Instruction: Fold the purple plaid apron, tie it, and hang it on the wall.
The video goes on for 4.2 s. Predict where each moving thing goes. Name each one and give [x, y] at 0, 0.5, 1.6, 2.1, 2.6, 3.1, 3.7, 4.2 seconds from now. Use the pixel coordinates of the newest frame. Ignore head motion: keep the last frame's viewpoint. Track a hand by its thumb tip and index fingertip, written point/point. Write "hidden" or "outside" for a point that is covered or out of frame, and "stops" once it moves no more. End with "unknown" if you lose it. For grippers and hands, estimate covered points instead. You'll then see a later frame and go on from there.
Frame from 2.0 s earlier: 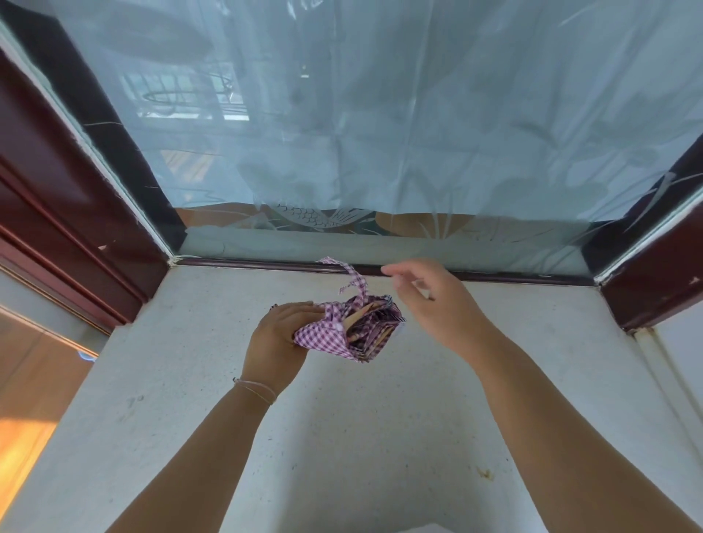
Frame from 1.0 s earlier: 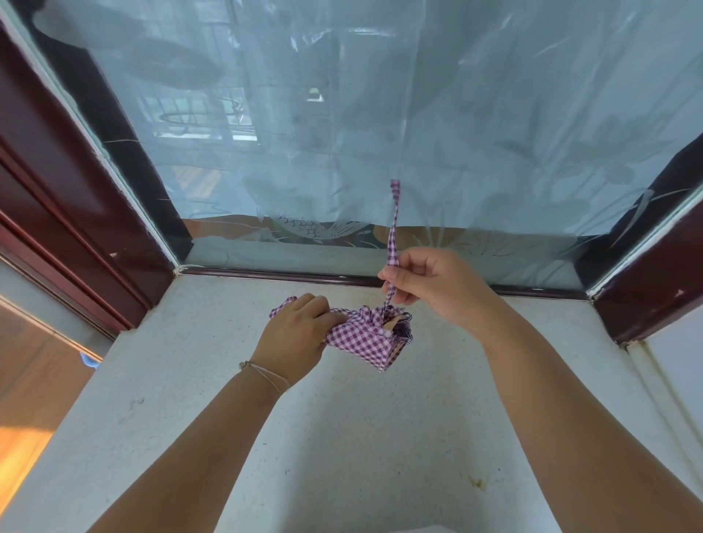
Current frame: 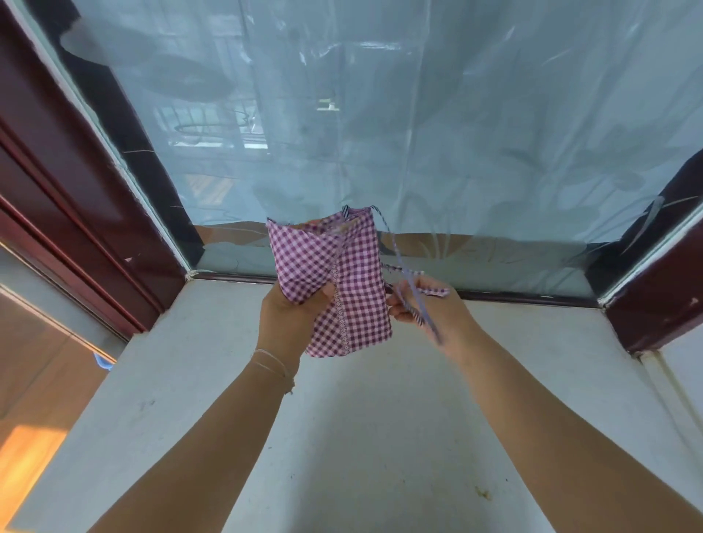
purple plaid apron: [338, 281] [338, 319] [351, 406] [361, 411] [365, 410] [380, 365] [373, 358] [386, 352]
left hand: [330, 283]/[309, 280] [337, 308]/[320, 293] [362, 374]/[359, 364] [378, 382]/[377, 381] [405, 382]/[391, 372] [381, 375]/[368, 355] [366, 342]/[376, 337] [356, 347]/[364, 349]
right hand: [396, 287]/[391, 292] [386, 312]/[369, 310] [359, 341]/[357, 340] [359, 329]/[362, 334] [365, 324]/[372, 323] [381, 308]/[379, 343] [387, 309]/[397, 352] [372, 307]/[391, 320]

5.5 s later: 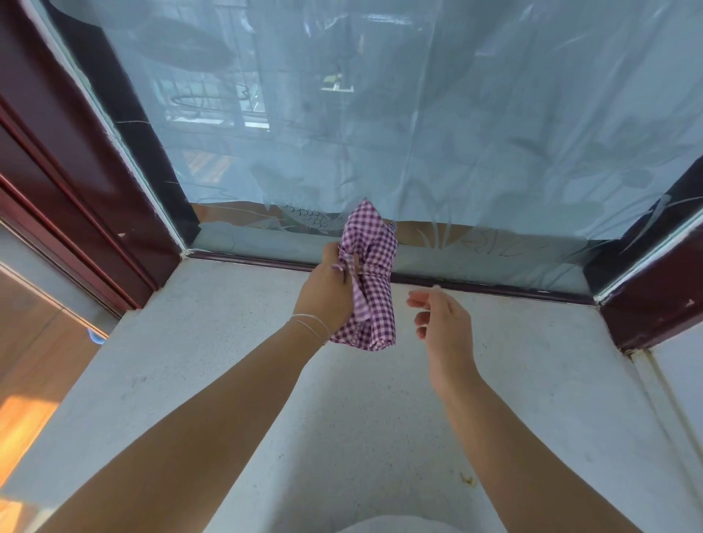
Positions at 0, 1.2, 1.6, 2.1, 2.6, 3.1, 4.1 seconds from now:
purple plaid apron: [367, 280] [407, 322] [406, 294] [402, 324] [390, 303] [401, 288] [350, 325]
left hand: [347, 264]/[345, 255] [409, 297]/[404, 268] [378, 265]/[394, 248] [396, 301]/[378, 318] [367, 266]/[365, 284] [360, 264]/[384, 270] [344, 307]/[354, 304]
right hand: [428, 286]/[404, 295] [423, 306]/[390, 301] [430, 282]/[404, 276] [403, 247]/[403, 280] [374, 287]/[377, 291] [417, 279]/[398, 287] [388, 343]/[384, 333]

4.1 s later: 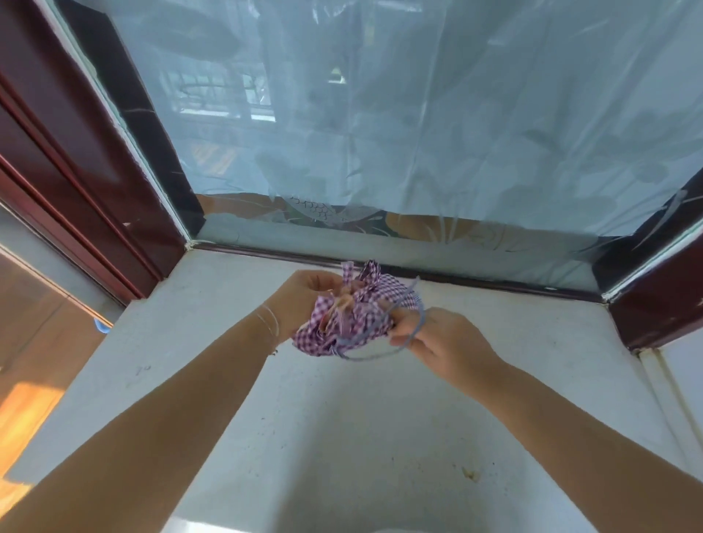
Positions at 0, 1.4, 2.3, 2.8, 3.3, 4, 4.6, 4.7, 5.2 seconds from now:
purple plaid apron: [355, 314] [372, 414] [391, 405] [391, 401] [399, 403] [404, 399] [406, 399] [405, 398] [398, 396]
left hand: [349, 296]/[359, 293] [370, 399]/[373, 407] [394, 394]/[399, 391] [395, 396]/[401, 390] [405, 389]/[406, 396] [404, 391]/[408, 391] [408, 400]/[410, 406] [406, 402]/[408, 407] [398, 401]/[398, 406]
right hand: [394, 333]/[389, 323] [390, 441]/[388, 436] [407, 404]/[395, 394] [405, 391]/[396, 381] [416, 409]/[419, 406] [420, 408]/[417, 411] [416, 404]/[419, 408] [416, 405]/[418, 409] [407, 400]/[409, 397]

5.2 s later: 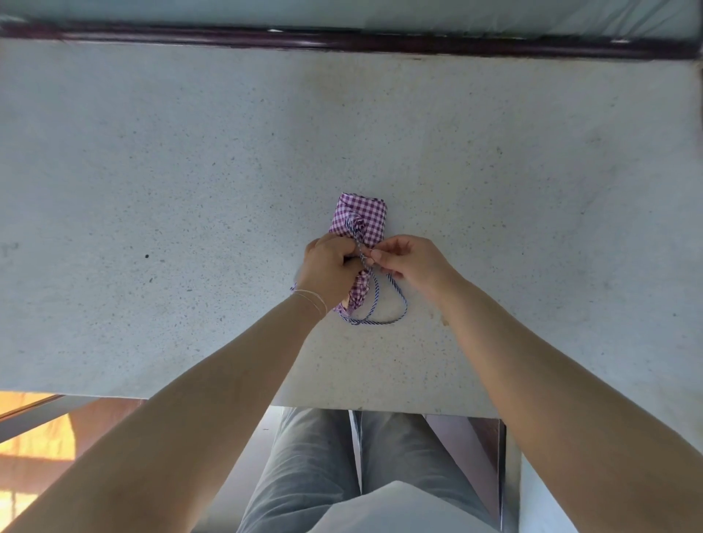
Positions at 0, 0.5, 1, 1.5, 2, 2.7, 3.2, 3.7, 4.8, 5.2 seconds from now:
purple plaid apron: [357, 253] [360, 251] [360, 268] [363, 276] [338, 310] [220, 172] hidden hidden hidden hidden
left hand: [360, 258]/[356, 268] [351, 249]/[353, 256] [360, 263]/[369, 255] [360, 275]/[373, 262] [351, 255]/[358, 266] [219, 57]/[226, 88] unknown
right hand: [371, 257]/[373, 253] [377, 241]/[371, 251] [382, 256]/[381, 259] [376, 265]/[380, 263] [368, 260]/[365, 254] [267, 122]/[244, 99] unknown

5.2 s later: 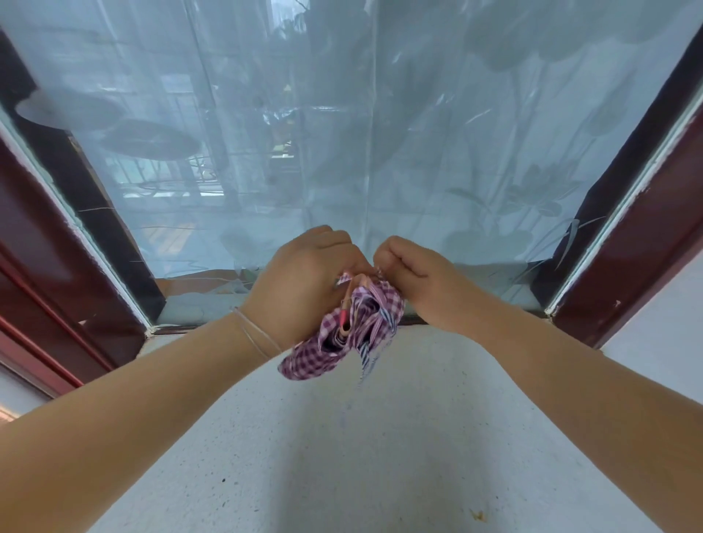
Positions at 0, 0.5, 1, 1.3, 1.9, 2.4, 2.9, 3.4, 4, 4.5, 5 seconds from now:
purple plaid apron: [354, 320] [349, 326] [344, 307] [345, 303] [347, 313] [361, 314] [358, 348] [360, 434] [374, 470] [372, 472] [374, 489]
left hand: [368, 271]/[363, 277] [357, 270]/[350, 284] [357, 258]/[353, 267] [359, 256]/[353, 263] [364, 262]/[347, 269] [368, 253]/[364, 265] [356, 332]/[355, 343] [350, 419]/[346, 425] [370, 484]/[363, 485] [376, 467]/[373, 474] [388, 475]/[386, 483]
right hand: [371, 252]/[378, 275] [360, 286]/[382, 296] [366, 255]/[395, 275] [365, 257]/[389, 286] [367, 270]/[375, 286] [381, 244]/[401, 273] [372, 311]/[386, 331] [376, 409]/[379, 419] [373, 475]/[385, 477] [386, 456]/[393, 466] [393, 464]/[390, 469]

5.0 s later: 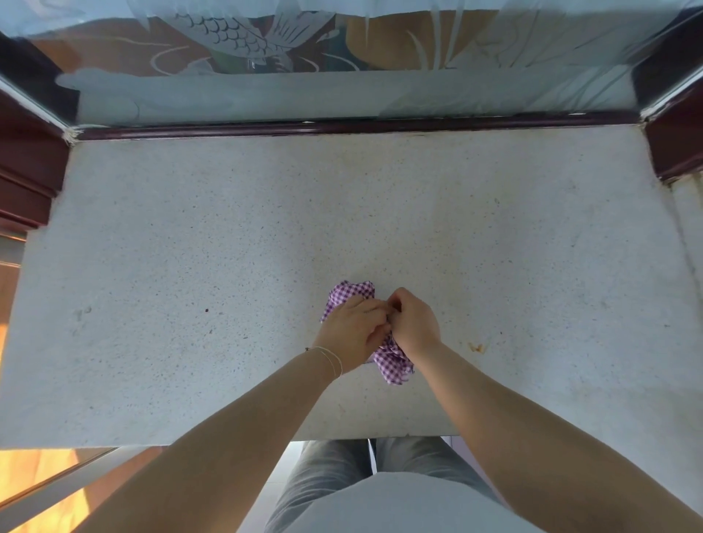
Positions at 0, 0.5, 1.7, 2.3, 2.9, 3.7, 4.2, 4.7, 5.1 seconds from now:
purple plaid apron: [369, 331] [371, 338] [360, 345] [349, 331] [341, 338] [332, 334] [339, 286] [367, 271] [404, 225]
left hand: [386, 323]/[383, 327] [393, 319]/[378, 330] [368, 334]/[362, 334] [342, 326]/[347, 323] [329, 339]/[324, 336] [319, 307]/[325, 308] [318, 293]/[312, 283] [318, 220]/[333, 244] [352, 233]/[355, 271]
right hand: [393, 306]/[389, 311] [387, 320]/[393, 328] [369, 325]/[374, 332] [359, 317]/[348, 307] [341, 319]/[336, 326] [337, 314]/[344, 312] [368, 286]/[366, 294] [395, 282]/[386, 289] [425, 250]/[408, 250]

